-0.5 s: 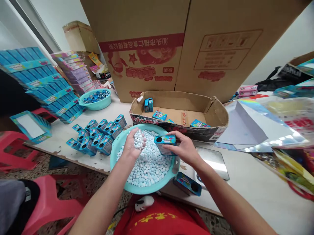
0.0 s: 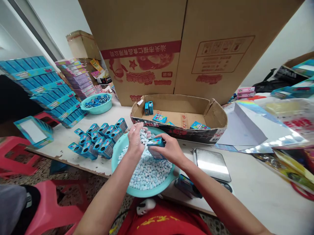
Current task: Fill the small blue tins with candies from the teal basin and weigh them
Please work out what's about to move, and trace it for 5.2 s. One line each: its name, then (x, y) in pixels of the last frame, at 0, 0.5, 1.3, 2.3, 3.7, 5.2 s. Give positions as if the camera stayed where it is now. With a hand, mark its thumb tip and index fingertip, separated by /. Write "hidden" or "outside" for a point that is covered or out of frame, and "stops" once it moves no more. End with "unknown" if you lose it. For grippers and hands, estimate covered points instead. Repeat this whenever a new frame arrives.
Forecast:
small blue candy tin: (156, 146) (155, 146) (161, 143) (152, 147) (152, 143) (216, 151)
left hand: (144, 123)/(141, 126) (145, 121)/(144, 127) (141, 125)/(142, 128) (140, 122)/(140, 127) (144, 121)/(142, 127) (147, 162)/(154, 153)
right hand: (150, 149)/(154, 140) (151, 148)/(154, 140) (158, 146)/(162, 137) (149, 149)/(152, 140) (148, 145)/(151, 137) (197, 121)/(199, 114)

